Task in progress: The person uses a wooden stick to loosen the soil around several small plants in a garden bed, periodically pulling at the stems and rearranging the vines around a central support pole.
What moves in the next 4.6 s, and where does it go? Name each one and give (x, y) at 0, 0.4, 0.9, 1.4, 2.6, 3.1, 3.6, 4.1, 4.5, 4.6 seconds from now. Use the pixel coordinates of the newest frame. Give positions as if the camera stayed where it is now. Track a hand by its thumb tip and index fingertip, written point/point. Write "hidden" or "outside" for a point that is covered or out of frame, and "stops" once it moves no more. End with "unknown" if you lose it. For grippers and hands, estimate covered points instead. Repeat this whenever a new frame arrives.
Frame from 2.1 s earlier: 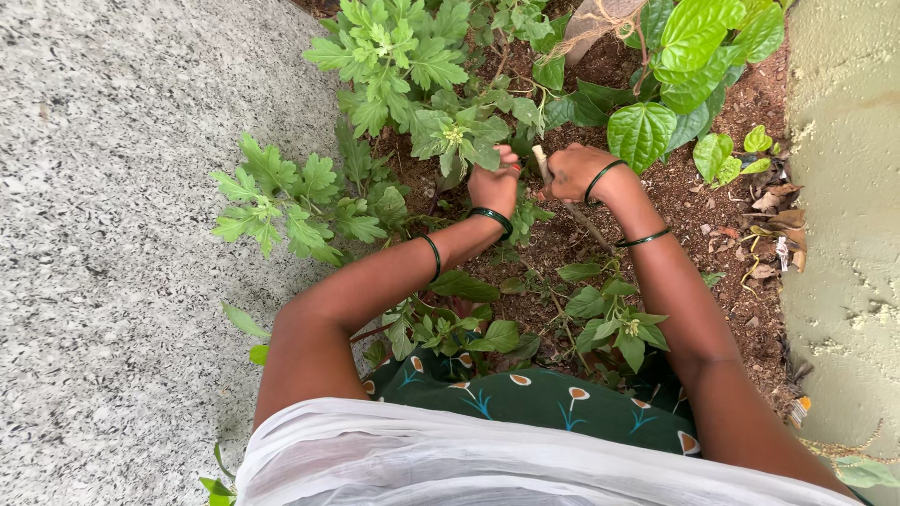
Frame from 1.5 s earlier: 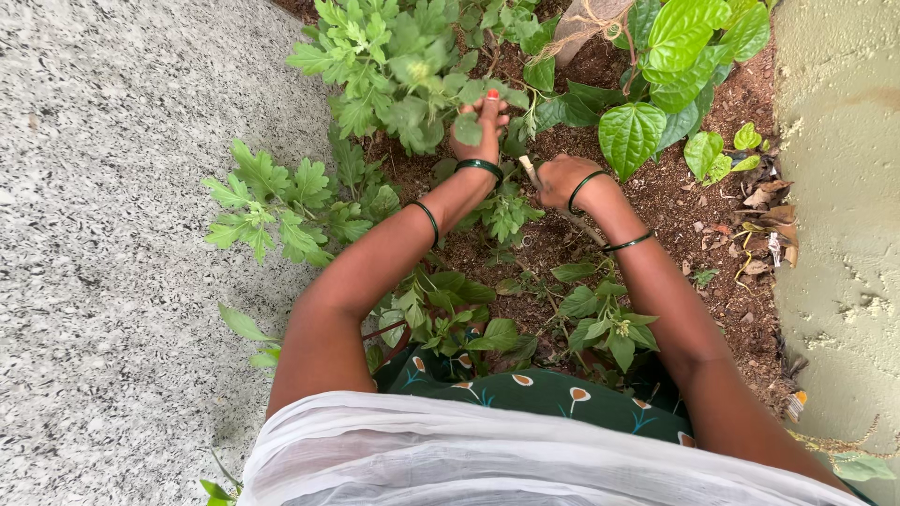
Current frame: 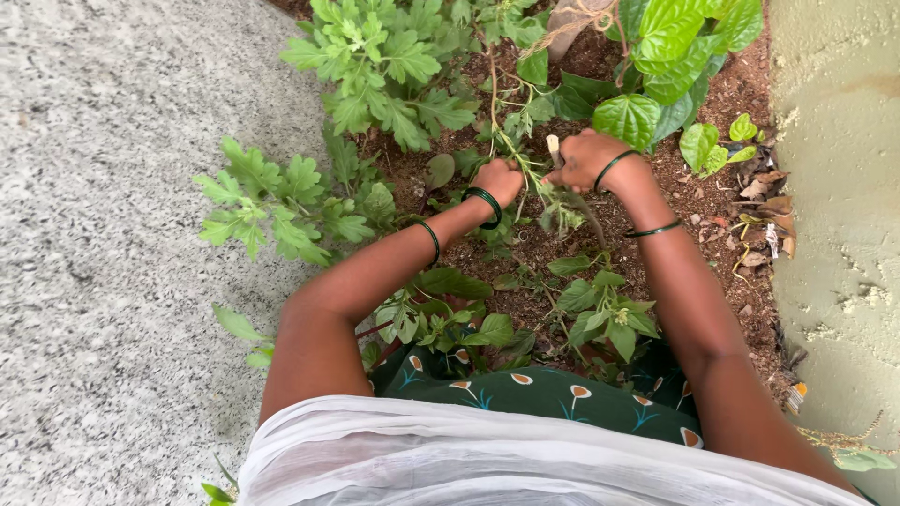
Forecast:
thin wooden stick: (581, 204) (577, 195) (603, 206) (573, 194) (583, 188) (590, 202) (620, 186) stops
long leafy plant stem: (517, 157) (521, 156) (555, 137) (534, 129) (524, 142) (504, 143) (520, 98) (510, 110) (541, 130) (537, 126)
left hand: (516, 170)/(513, 178) (526, 172)/(524, 177) (544, 162)/(547, 170) (510, 148)/(513, 156) (502, 186)/(507, 175) (478, 173)/(472, 148) (490, 112)/(492, 102) (476, 126)/(480, 126) (491, 71)/(493, 73) (490, 66)/(484, 58)
right hand: (548, 184)/(580, 186) (550, 179)/(575, 167) (586, 171)/(590, 167) (550, 155)/(554, 158) (570, 154)/(580, 157) (562, 182)/(574, 183) (576, 130)/(585, 126) (506, 80)/(507, 77) (513, 89)/(519, 97) (519, 85)/(521, 76)

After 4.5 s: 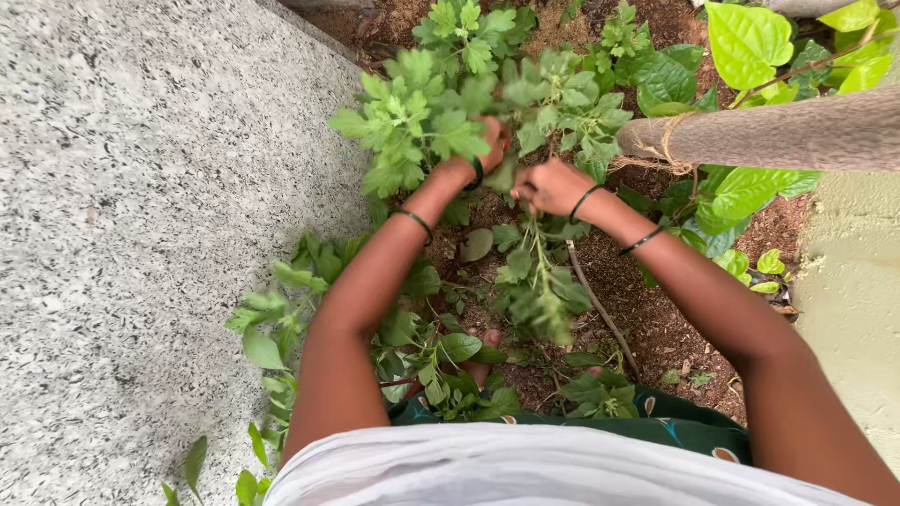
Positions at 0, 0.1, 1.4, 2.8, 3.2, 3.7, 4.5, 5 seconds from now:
long leafy plant stem: (536, 239) (532, 228) (539, 228) (556, 240) (552, 244) (569, 247) (583, 224) (581, 227)
left hand: (498, 146)/(501, 146) (499, 138)/(495, 126) (514, 154)/(521, 111) (507, 159)/(496, 141) (508, 150)/(503, 151) (495, 170)/(503, 155) (519, 200)/(514, 192) (516, 201)/(506, 178)
right hand: (517, 191)/(521, 197) (524, 181)/(527, 172) (541, 152)/(552, 147) (540, 176)/(546, 169) (539, 165)/(532, 160) (532, 224)/(540, 198) (547, 191)/(539, 190) (544, 198)/(540, 189)

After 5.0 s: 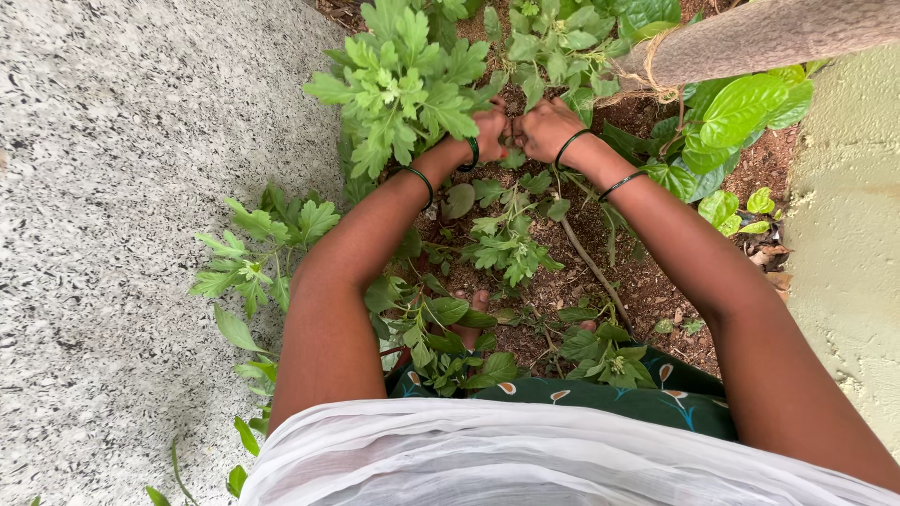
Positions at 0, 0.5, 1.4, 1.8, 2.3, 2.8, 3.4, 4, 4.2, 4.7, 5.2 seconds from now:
long leafy plant stem: (568, 173) (571, 172) (573, 175) (573, 175) (574, 174) (574, 174) (572, 175) (549, 198) (544, 201) (545, 198) (544, 187)
left hand: (500, 155)/(488, 131) (510, 135)/(499, 130) (496, 153)/(501, 129) (504, 170)/(505, 135) (514, 147)/(498, 133) (508, 145)/(499, 128) (492, 105)/(480, 109) (471, 104)/(476, 61) (473, 96)/(474, 66) (465, 88)/(454, 79) (466, 111)/(452, 67)
right hand: (527, 146)/(523, 137) (518, 139)/(519, 137) (523, 146)/(523, 142) (524, 146)/(523, 145) (526, 148)/(522, 141) (521, 145)/(518, 139) (521, 137)/(518, 129) (517, 119)/(509, 97) (514, 117)/(495, 96) (520, 126)/(493, 106) (518, 129)/(504, 122)

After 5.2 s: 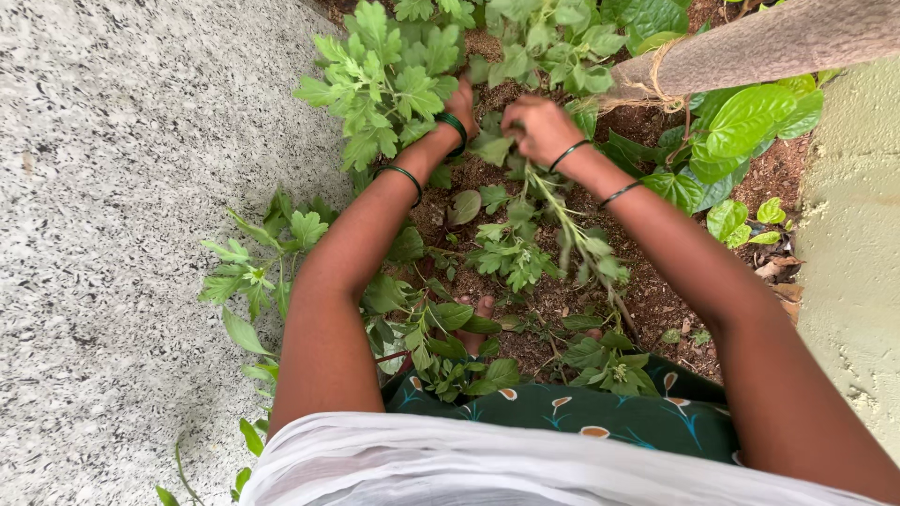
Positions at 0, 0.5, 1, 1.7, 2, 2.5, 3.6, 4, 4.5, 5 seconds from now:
thin wooden stick: (599, 277) (599, 277) (599, 277) (592, 266) (582, 240) (653, 458) (516, 82) (518, 76) (520, 100) (527, 79)
long leafy plant stem: (547, 193) (502, 177) (492, 195) (493, 201) (489, 211) (495, 220) (484, 164) (519, 173) (522, 176) (508, 167)
left hand: (469, 118)/(456, 75) (459, 130)/(446, 106) (520, 131)/(502, 124) (501, 161)/(486, 129) (497, 165)/(487, 136) (516, 178)/(499, 143) (432, 90)/(460, 77) (446, 125)/(462, 107) (452, 104)/(462, 82) (448, 101)/(460, 80)
right hand: (522, 135)/(508, 129) (547, 150)/(518, 117) (537, 173)/(516, 157) (567, 218)/(574, 218) (569, 158)/(563, 154) (557, 122)/(579, 109) (547, 77)/(546, 75) (543, 88)/(539, 91) (554, 111)/(555, 112) (558, 99)/(557, 101)

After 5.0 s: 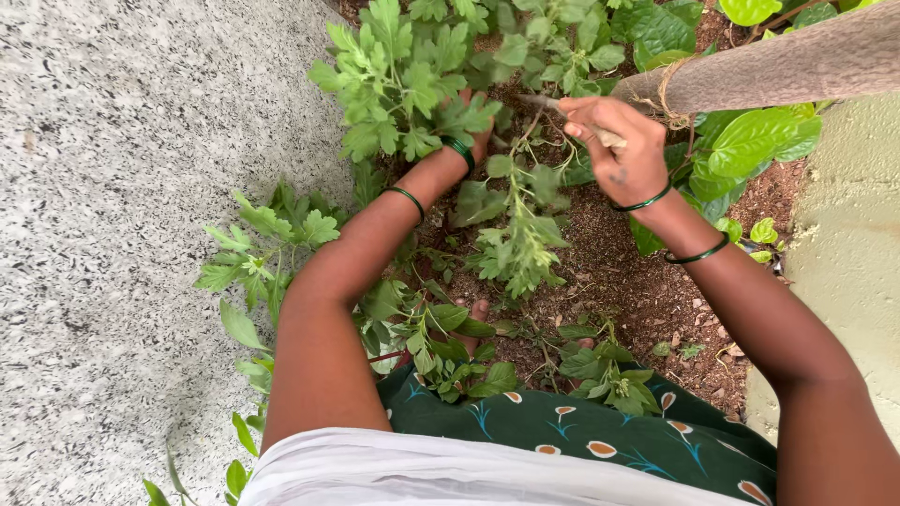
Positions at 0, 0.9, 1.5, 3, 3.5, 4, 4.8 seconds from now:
thin wooden stick: (570, 117) (561, 141) (588, 136) (581, 153) (586, 162) (582, 162) (611, 150)
long leafy plant stem: (515, 183) (507, 186) (567, 189) (512, 79) (516, 82) (514, 83) (516, 121)
left hand: (457, 112)/(470, 93) (447, 106)/(476, 86) (447, 111)/(466, 94) (518, 74)/(518, 59) (496, 52)/(512, 55) (495, 68)/(506, 57) (496, 80)/(510, 71)
right hand: (572, 122)/(571, 124) (571, 144)/(560, 151) (589, 129)/(593, 133) (590, 157)/(594, 150) (579, 159)/(594, 153) (584, 158)/(595, 155) (623, 147)/(622, 149)

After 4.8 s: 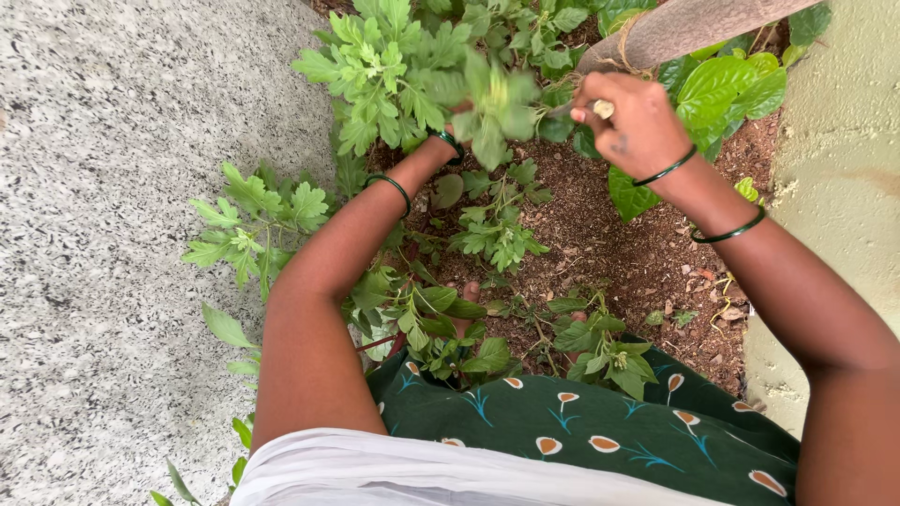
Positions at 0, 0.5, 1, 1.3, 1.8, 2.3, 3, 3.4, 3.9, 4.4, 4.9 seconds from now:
thin wooden stick: (577, 108) (615, 109) (612, 78) (610, 87) (596, 89) (598, 84) (571, 120) (563, 137) (561, 143) (524, 148) (514, 137)
long leafy plant stem: (495, 110) (499, 151) (506, 186) (487, 196) (487, 196) (487, 196) (487, 196) (487, 196) (521, 195) (536, 196) (502, 179)
left hand: (474, 76)/(486, 67) (504, 106)/(496, 102) (534, 150)/(542, 120) (519, 150)/(515, 129) (503, 140)/(510, 124) (502, 135)/(512, 119) (503, 140)/(518, 127) (513, 139)/(521, 131) (535, 174)/(499, 130) (533, 172)/(519, 150) (481, 169)/(476, 160)
right hand: (590, 110)/(590, 112) (604, 111)/(629, 98) (592, 87)/(602, 79) (596, 92)/(604, 86) (587, 95)/(594, 88) (593, 86)/(595, 83) (566, 124)/(566, 118) (555, 143)/(562, 137) (550, 137)/(560, 138) (512, 150)/(515, 145) (506, 139)/(506, 131)

